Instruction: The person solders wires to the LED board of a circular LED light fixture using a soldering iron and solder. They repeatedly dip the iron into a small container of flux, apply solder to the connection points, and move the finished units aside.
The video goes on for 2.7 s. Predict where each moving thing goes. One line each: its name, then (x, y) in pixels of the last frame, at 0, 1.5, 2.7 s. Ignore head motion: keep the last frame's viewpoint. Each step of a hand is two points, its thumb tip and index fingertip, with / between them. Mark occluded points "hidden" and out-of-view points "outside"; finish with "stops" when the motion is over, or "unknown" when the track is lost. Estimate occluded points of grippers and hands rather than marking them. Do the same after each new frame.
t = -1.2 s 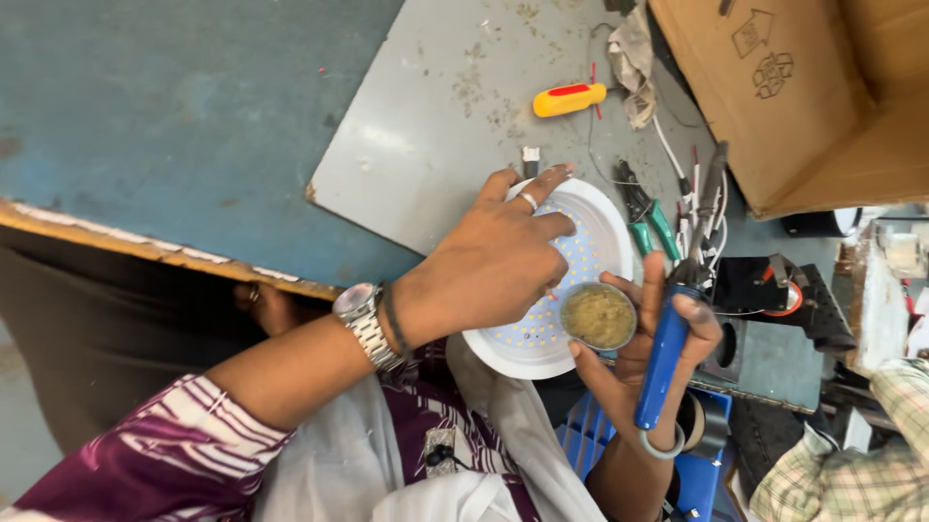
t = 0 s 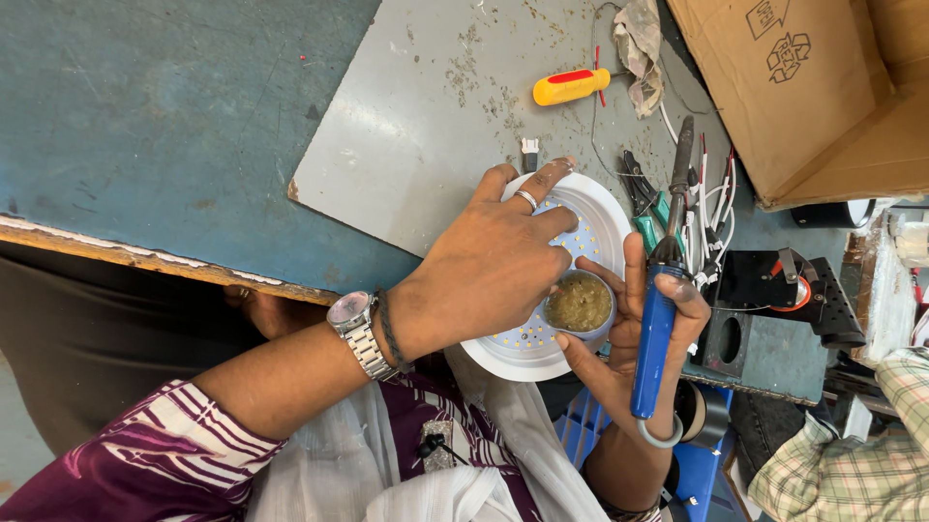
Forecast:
blue-handled soldering iron: (665, 278) (735, 376) (709, 374)
small round tin of flux: (579, 303) (648, 283) (648, 283)
left hand: (540, 287)/(541, 268) (522, 277)/(526, 274) (521, 274)/(525, 272)
right hand: (557, 341)/(656, 286) (749, 390)/(752, 355) (723, 367)/(750, 366)

